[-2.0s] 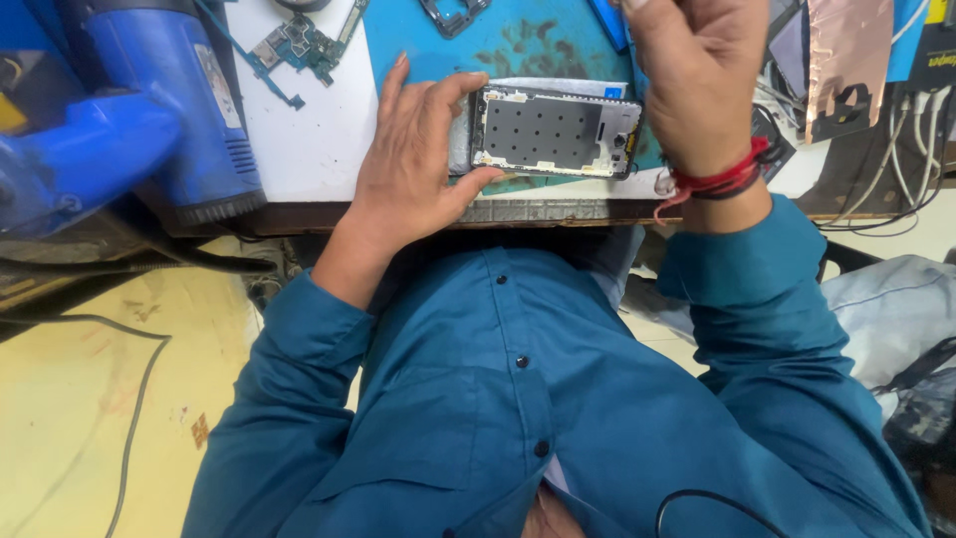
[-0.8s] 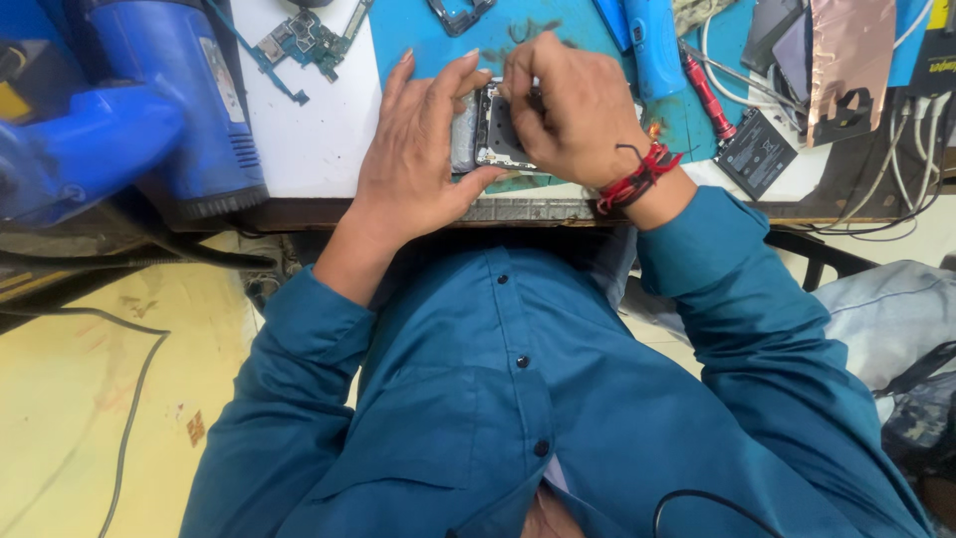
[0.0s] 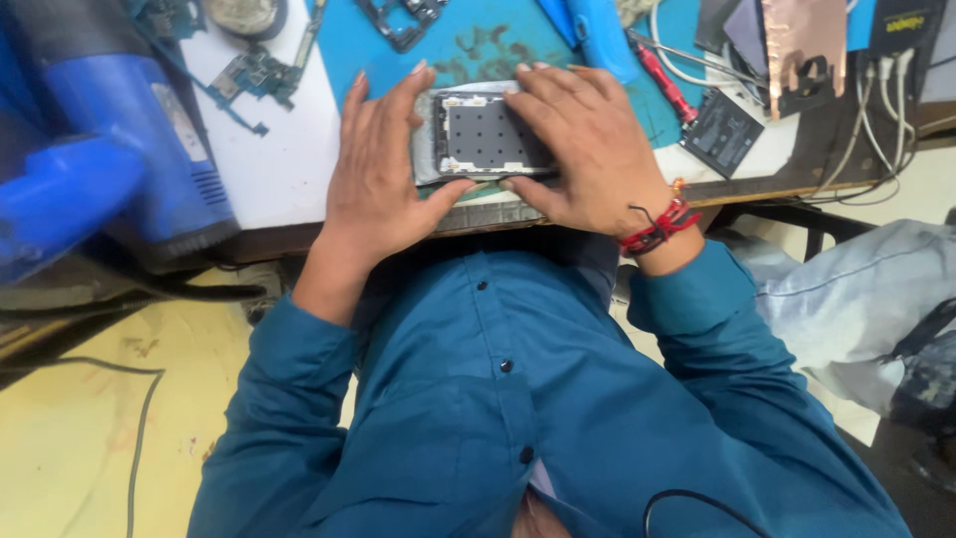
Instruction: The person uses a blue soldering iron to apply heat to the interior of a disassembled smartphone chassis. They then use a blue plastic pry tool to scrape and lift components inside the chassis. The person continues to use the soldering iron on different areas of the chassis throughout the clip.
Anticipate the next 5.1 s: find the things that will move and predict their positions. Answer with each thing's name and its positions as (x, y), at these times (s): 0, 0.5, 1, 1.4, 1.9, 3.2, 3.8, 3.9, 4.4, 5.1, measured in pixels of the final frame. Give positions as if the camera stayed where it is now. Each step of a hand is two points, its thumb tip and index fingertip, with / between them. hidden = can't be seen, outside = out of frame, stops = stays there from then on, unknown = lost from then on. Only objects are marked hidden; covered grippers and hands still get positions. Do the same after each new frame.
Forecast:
smartphone chassis: (512, 136) (486, 131) (496, 137) (496, 138) (500, 140) (503, 139) (497, 142) (494, 143) (483, 157) (484, 158)
white bubble wrap sleeve: (485, 90) (443, 58) (443, 60) (435, 65) (435, 65) (435, 65) (429, 75) stops
blue bladed pry tool: (556, 18) (556, 18) (556, 18) (556, 18) (556, 18) hidden (578, 98) (578, 99) (578, 73) (555, 102)
left hand: (469, 191)/(420, 72) (443, 180)/(414, 98) (433, 176)/(422, 122) (440, 171)/(437, 142) (442, 176)/(432, 151) (499, 177)/(486, 148) (536, 222)/(526, 138) (528, 235)/(522, 147) (509, 241)/(508, 162) (509, 241)/(512, 164)
right hand: (516, 185)/(511, 92) (473, 192)/(513, 108) (557, 158)/(573, 136) (535, 169)/(555, 169) (685, 69)/(684, 41) outside (534, 75)/(542, 47) (528, 71)/(536, 46) (499, 68)/(498, 46) (500, 80)/(495, 62)

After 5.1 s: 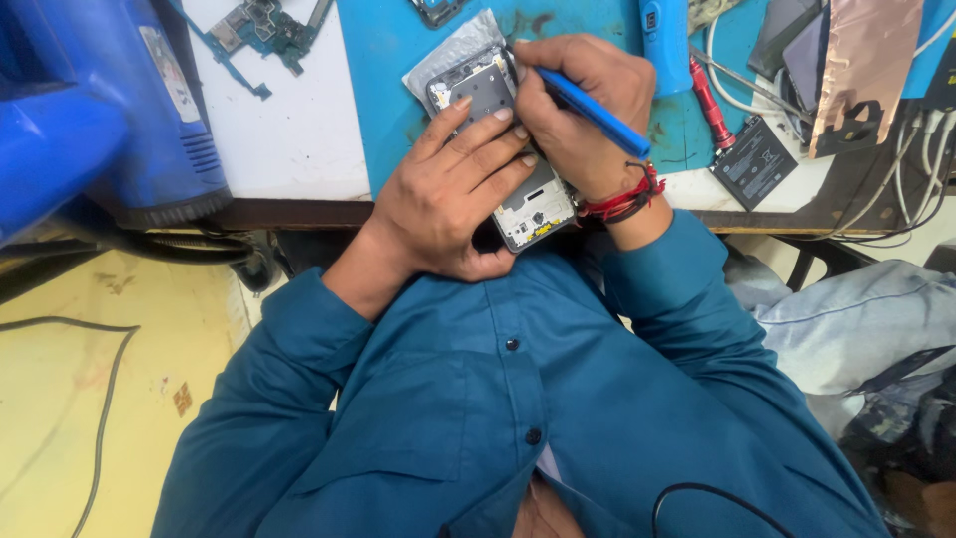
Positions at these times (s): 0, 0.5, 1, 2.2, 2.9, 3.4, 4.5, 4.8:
blue bladed pry tool: (589, 109) (601, 109) (615, 130) (605, 116) (600, 120) (602, 113) (602, 91) (601, 100)
right hand: (532, 68)/(529, 48) (537, 72)/(536, 53) (548, 90)/(548, 74) (536, 69)/(534, 56) (538, 74)/(537, 57) (534, 64)/(535, 50) (514, 57)/(515, 42) (526, 62)/(530, 46)

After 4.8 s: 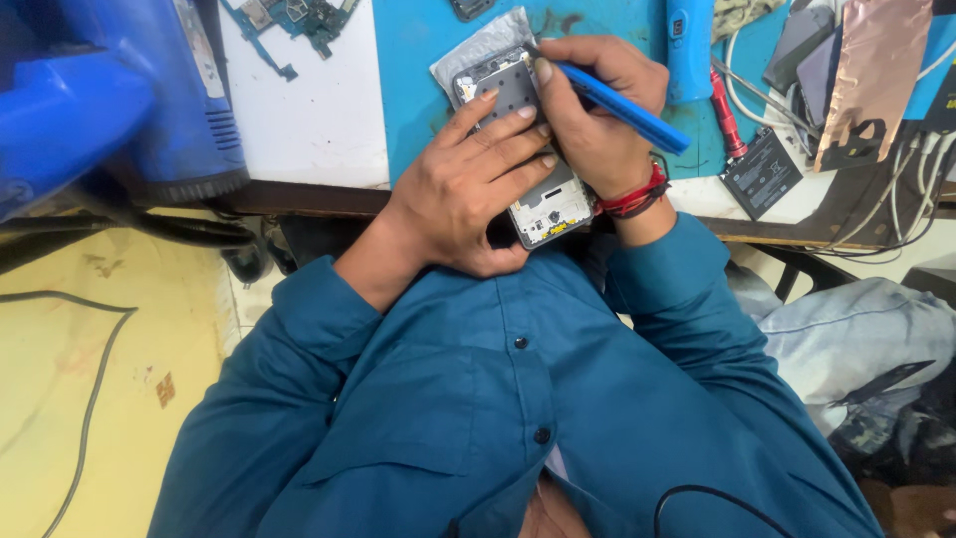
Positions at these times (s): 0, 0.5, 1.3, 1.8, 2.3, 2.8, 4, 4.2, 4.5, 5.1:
blue bladed pry tool: (617, 103) (588, 139) (586, 146) (593, 138) (637, 98) (627, 98) (623, 114) (620, 108) (632, 116) (628, 92)
right hand: (546, 61)/(551, 46) (539, 86)/(526, 66) (547, 85)/(531, 71) (546, 78)/(545, 63) (560, 60)/(567, 44) (548, 61)/(555, 41) (559, 67)/(561, 57) (557, 62)/(560, 47) (561, 69)/(566, 57) (550, 53)/(557, 36)

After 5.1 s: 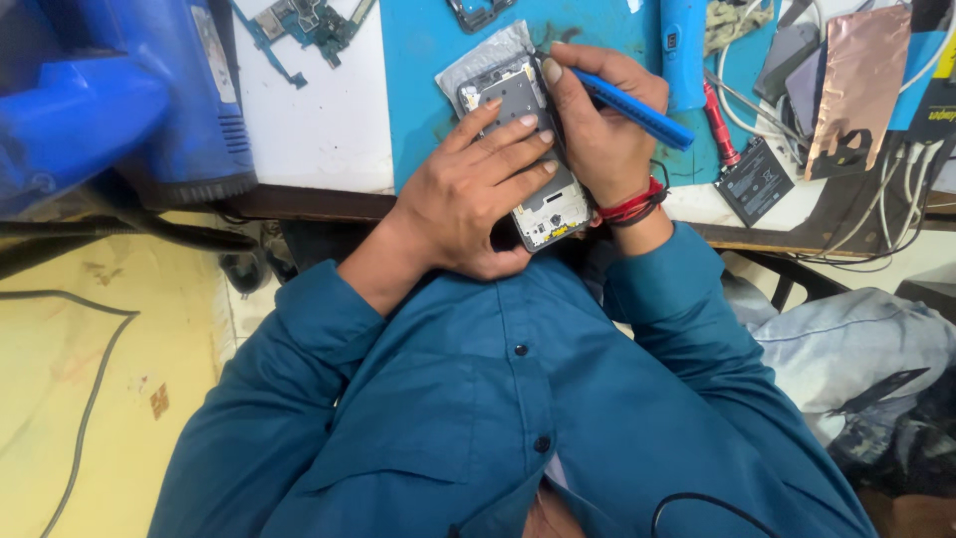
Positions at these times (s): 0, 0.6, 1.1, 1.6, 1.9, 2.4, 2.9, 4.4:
blue bladed pry tool: (624, 103) (665, 89) (580, 90) (585, 93) (582, 98) (607, 98) (567, 92) (675, 205)
right hand: (549, 65)/(556, 50) (594, 49)/(596, 22) (522, 47)/(534, 27) (570, 43)/(564, 39) (537, 47)/(561, 38) (569, 43)/(578, 42) (537, 43)/(549, 39) (636, 151)/(652, 149)

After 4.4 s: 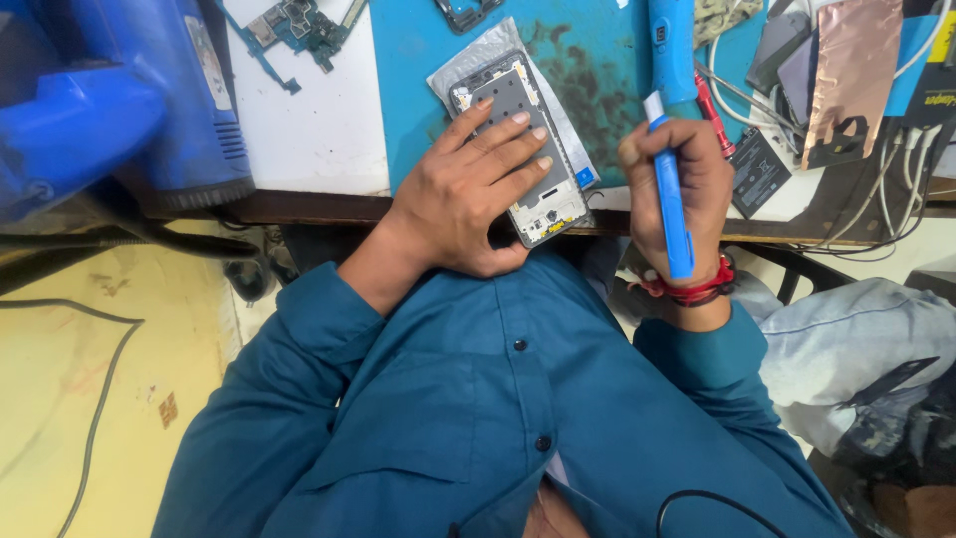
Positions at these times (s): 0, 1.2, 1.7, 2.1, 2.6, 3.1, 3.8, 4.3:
smartphone chassis: (517, 148) (516, 151) (533, 134) (530, 110) (536, 115) (579, 112) stops
white bubble wrap sleeve: (472, 51) (467, 52) (443, 69) (515, 51) (528, 57) (565, 58) stops
blue bladed pry tool: (671, 197) (574, 34) stops
light blue soldering iron: (672, 43) (672, 43) (672, 43) (672, 43) (708, 71) (619, 213) (589, 225) (583, 224)
left hand: (521, 236)/(543, 165) (527, 242)/(536, 158) (538, 227)/(515, 133) (485, 161)/(433, 31) (486, 167)/(452, 58) (532, 180)/(488, 64) (532, 183)/(487, 78) (531, 183)/(484, 76)
right hand: (631, 146)/(646, 143) (603, 98)/(630, 67) (579, 123)/(571, 111) (611, 50)/(629, 30) (734, 26)/(734, 14) (597, 224)/(624, 184) (568, 229)/(601, 196) (563, 230)/(594, 200)

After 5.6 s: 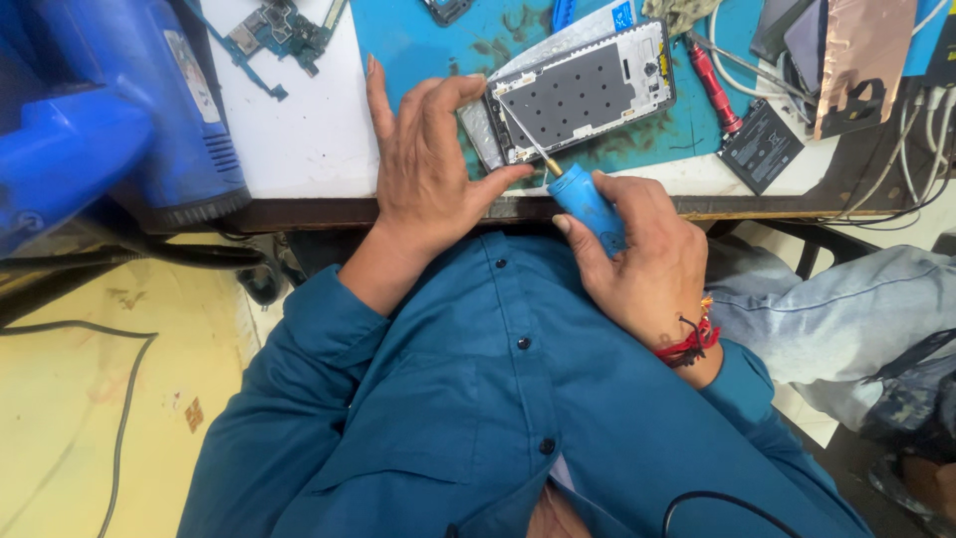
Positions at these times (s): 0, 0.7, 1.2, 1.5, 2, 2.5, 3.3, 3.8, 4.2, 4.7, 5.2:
left hand: (529, 174)/(473, 80) (531, 174)/(473, 79) (531, 173)/(472, 76) (532, 172)/(471, 77) (533, 173)/(469, 73) (534, 174)/(469, 71) (536, 171)/(464, 43) (538, 169)/(471, 47) (537, 167)/(477, 47) stops
right hand: (565, 222)/(601, 180) (559, 220)/(597, 183) (559, 215)/(589, 181) (558, 214)/(581, 180) (558, 216)/(577, 183) (560, 218)/(580, 183) (560, 215)/(579, 182) (562, 220)/(582, 184) (565, 222)/(585, 184) (573, 222)/(592, 184) (583, 221)/(599, 185)

